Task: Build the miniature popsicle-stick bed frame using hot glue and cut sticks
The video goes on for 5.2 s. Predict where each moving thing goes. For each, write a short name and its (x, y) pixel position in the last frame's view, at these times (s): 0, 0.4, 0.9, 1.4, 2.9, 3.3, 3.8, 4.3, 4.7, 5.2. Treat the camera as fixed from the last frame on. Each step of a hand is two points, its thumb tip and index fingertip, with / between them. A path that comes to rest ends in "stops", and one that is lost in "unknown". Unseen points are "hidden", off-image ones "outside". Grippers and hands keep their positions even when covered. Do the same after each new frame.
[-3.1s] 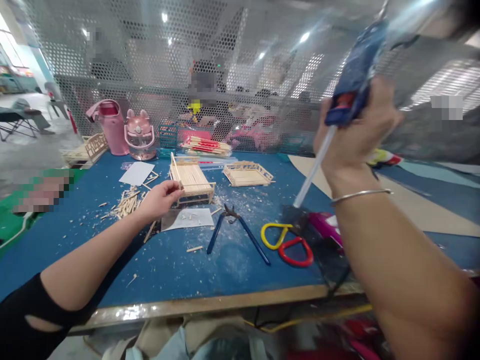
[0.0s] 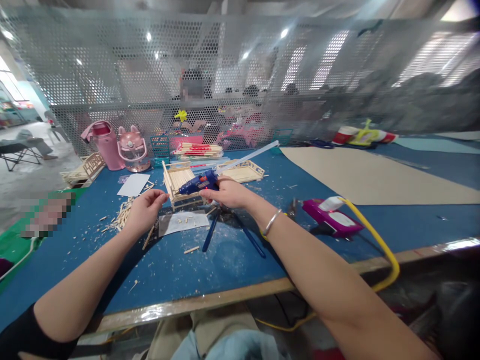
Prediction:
blue hot glue gun: (200, 183) (199, 184) (199, 185) (197, 185) (197, 185) (196, 185) (195, 187) (240, 130) (237, 159) hidden
right hand: (198, 192)/(210, 202) (198, 193)/(199, 195) (197, 195)/(195, 193) (195, 195)/(189, 190) (199, 193)/(195, 194) (199, 193)/(194, 194) (198, 195)/(194, 194) (236, 141)/(240, 136) (236, 164)/(241, 155) unknown

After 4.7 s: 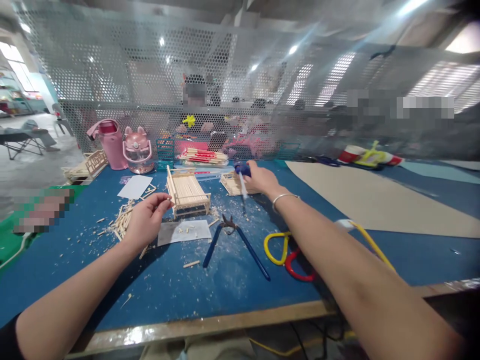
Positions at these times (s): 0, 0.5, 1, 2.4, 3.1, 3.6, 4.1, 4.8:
blue hot glue gun: (243, 170) hidden hidden (235, 178) stops
short cut wooden stick: (173, 199) (174, 198) (180, 210) (174, 202) stops
left hand: (169, 201)/(171, 200) (172, 202)/(174, 202) (178, 210)/(180, 215) (171, 209)/(174, 202) (170, 210)/(176, 206) (174, 209)/(175, 201) (175, 210)/(174, 200) (171, 209)/(173, 208)

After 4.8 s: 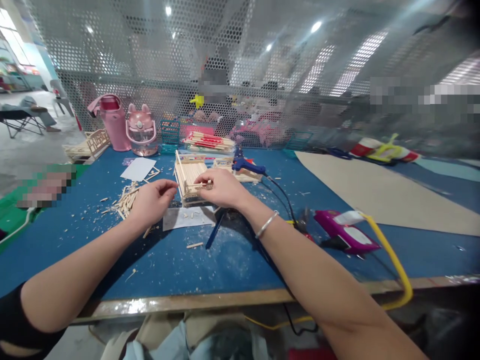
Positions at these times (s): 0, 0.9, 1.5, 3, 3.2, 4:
left hand: (177, 191)/(178, 190) (181, 193)/(179, 191) (182, 189)/(179, 189) (170, 185)/(172, 181) (166, 179)/(167, 179) (170, 183)/(168, 187)
right hand: (201, 191)/(194, 188) (200, 199)/(194, 195) (196, 202)/(185, 184) (202, 189)/(196, 183) (214, 195)/(210, 200) (195, 215)/(190, 218)

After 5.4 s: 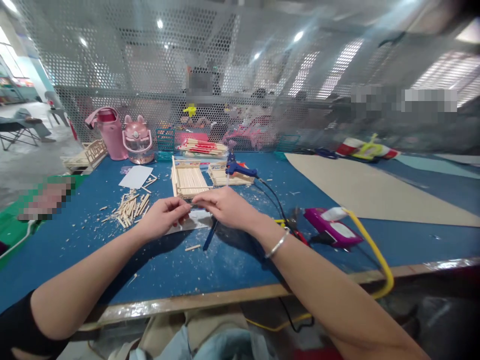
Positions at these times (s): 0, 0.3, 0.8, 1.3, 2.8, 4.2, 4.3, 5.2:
scissors with red and yellow handles: (291, 226) (291, 226) (277, 226) (272, 233) (209, 226) (269, 217) stops
short cut wooden stick: (191, 204) (194, 207) (199, 213) (197, 207) (195, 208) (190, 208) (191, 208) (182, 192)
left hand: (193, 206)/(188, 216) (187, 204)/(183, 215) (201, 216)/(199, 218) (198, 207)/(195, 217) (199, 209)/(202, 216) (190, 208)/(187, 222) (192, 210)/(189, 224) (174, 200)/(180, 192)
right hand: (201, 201)/(195, 204) (268, 222)/(280, 235) (283, 234)/(284, 227) (269, 255)/(257, 229) (197, 237)/(201, 217) (193, 211)/(192, 214) (193, 212)/(193, 216) (187, 194)/(185, 197)

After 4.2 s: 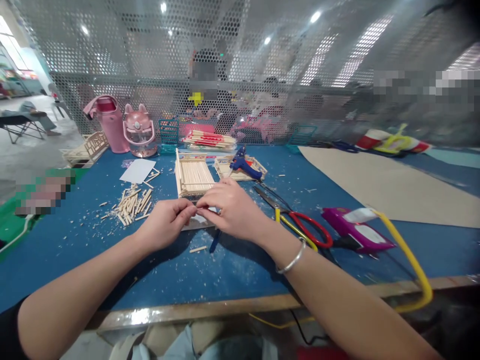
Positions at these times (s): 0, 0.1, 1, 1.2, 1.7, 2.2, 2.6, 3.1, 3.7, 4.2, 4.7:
blue hot glue gun: (244, 165) (244, 165) (244, 165) (244, 165) (244, 165) (244, 165) (244, 165) (244, 165) (242, 164) (262, 156) (312, 121)
short cut wooden stick: (196, 207) (197, 207) (186, 188) (186, 187) (186, 188) (186, 187) (192, 188) (192, 193) hidden hidden hidden
left hand: (196, 207)/(192, 222) (197, 209)/(194, 224) (178, 197)/(184, 189) (181, 197)/(186, 191) (183, 197)/(185, 191) (184, 195)/(186, 186) (165, 180)/(166, 174) (191, 196)/(194, 190) (174, 183)/(174, 190) (170, 173)/(168, 185) (174, 175)/(171, 189)
right hand: (198, 211)/(198, 214) (198, 211)/(199, 215) (192, 191)/(190, 193) (191, 190)/(190, 193) (190, 190)/(190, 193) (192, 189)/(191, 191) (196, 188)/(193, 190) (192, 199)/(193, 206) (253, 178)/(252, 166) (257, 165)/(260, 169) (287, 141)/(285, 148)

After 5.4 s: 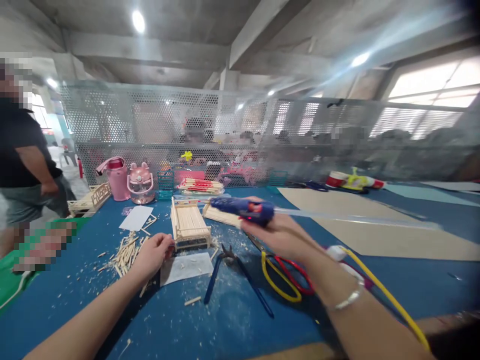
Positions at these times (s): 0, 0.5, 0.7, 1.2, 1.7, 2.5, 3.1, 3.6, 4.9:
blue hot glue gun: (246, 209) (217, 231) (213, 231) (212, 234) (211, 235) (211, 235) (209, 237) (205, 238) (209, 236)
right hand: (241, 222)/(236, 216) (217, 240)/(209, 235) (217, 240)/(212, 236) (215, 241)/(210, 234) (213, 243)/(210, 239) (214, 243)/(211, 238) (211, 245)/(208, 236) (208, 247)/(203, 235) (212, 244)/(209, 235)

